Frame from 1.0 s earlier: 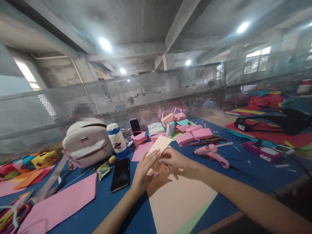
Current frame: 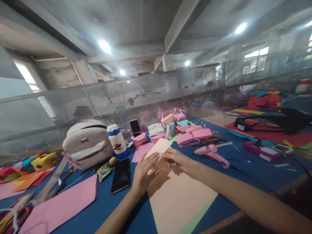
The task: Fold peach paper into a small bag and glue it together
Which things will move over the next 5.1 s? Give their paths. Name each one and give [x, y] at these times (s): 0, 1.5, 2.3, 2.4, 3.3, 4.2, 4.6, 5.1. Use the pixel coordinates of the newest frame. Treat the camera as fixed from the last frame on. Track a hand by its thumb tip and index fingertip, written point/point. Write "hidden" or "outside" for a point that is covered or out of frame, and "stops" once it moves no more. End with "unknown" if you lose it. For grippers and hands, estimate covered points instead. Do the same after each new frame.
folded peach paper: [159, 152] [157, 153] [157, 152] [157, 155] [157, 153] [159, 159] stops
left hand: [162, 169]/[161, 155] [161, 168]/[159, 156] [162, 172]/[159, 153] [159, 170]/[156, 152] [155, 163]/[147, 147] [163, 175]/[163, 156] [161, 171]/[165, 158] [157, 169]/[164, 157]
right hand: [158, 154]/[163, 158] [159, 155]/[159, 155] [159, 155]/[158, 153] [159, 155]/[159, 153] [163, 152]/[163, 152] [165, 159]/[165, 160] stops

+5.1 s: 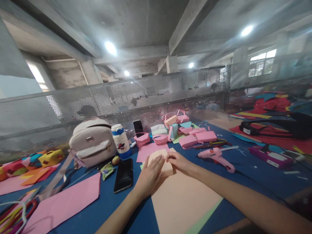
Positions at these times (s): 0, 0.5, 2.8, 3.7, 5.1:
folded peach paper: [162, 162] [160, 151] [155, 148] [162, 152] [163, 153]
left hand: [160, 170]/[167, 158] [163, 167]/[146, 149] unknown
right hand: [169, 161]/[167, 162] [164, 156]/[163, 156] [152, 170]/[148, 171] [163, 159]/[163, 161] [163, 161]/[163, 161]

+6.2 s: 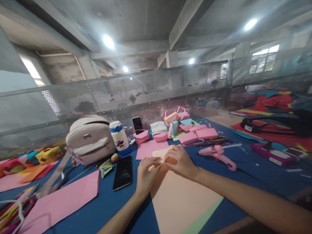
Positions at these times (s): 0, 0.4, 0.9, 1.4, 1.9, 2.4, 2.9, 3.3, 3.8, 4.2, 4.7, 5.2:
left hand: [161, 163]/[161, 166] [161, 164]/[162, 166] [158, 165]/[161, 168] [160, 166]/[162, 170] [161, 173]/[166, 160] [163, 171]/[168, 167] [158, 165]/[163, 163] [153, 164]/[155, 153] [156, 166]/[160, 160] stops
right hand: [163, 163]/[164, 162] [162, 164]/[163, 164] [165, 164]/[166, 165] [163, 163]/[165, 165] [164, 163]/[165, 167] [163, 173]/[165, 172] [165, 164]/[165, 164] [170, 159]/[167, 161] [167, 161]/[164, 161] [168, 161]/[165, 162] [168, 161]/[165, 162] [164, 160]/[160, 160]

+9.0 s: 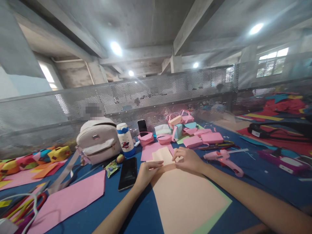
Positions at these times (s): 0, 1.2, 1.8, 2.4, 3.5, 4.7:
left hand: [162, 166]/[164, 166] [154, 162]/[154, 148] [161, 165]/[156, 150] [164, 170]/[158, 150] [166, 169]/[153, 149] [164, 166]/[160, 153]
right hand: [176, 162]/[173, 163] [172, 166]/[169, 147] [175, 164]/[169, 158] [174, 164]/[172, 162] [170, 162]/[170, 164] [173, 161]/[172, 166]

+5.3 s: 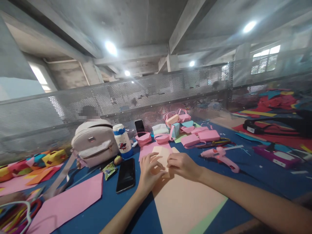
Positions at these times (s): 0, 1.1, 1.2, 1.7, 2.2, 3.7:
folded peach paper: [162, 160] [162, 161] [163, 161] [161, 161] [161, 160] [158, 150]
left hand: [163, 171]/[163, 170] [163, 173]/[165, 171] [164, 173]/[166, 168] [164, 171]/[167, 166] [164, 170]/[167, 168] [156, 166]/[152, 147]
right hand: [167, 167]/[168, 170] [167, 171]/[169, 172] [168, 169]/[169, 169] [166, 169]/[168, 169] [167, 169]/[169, 171] [169, 158]/[168, 147]

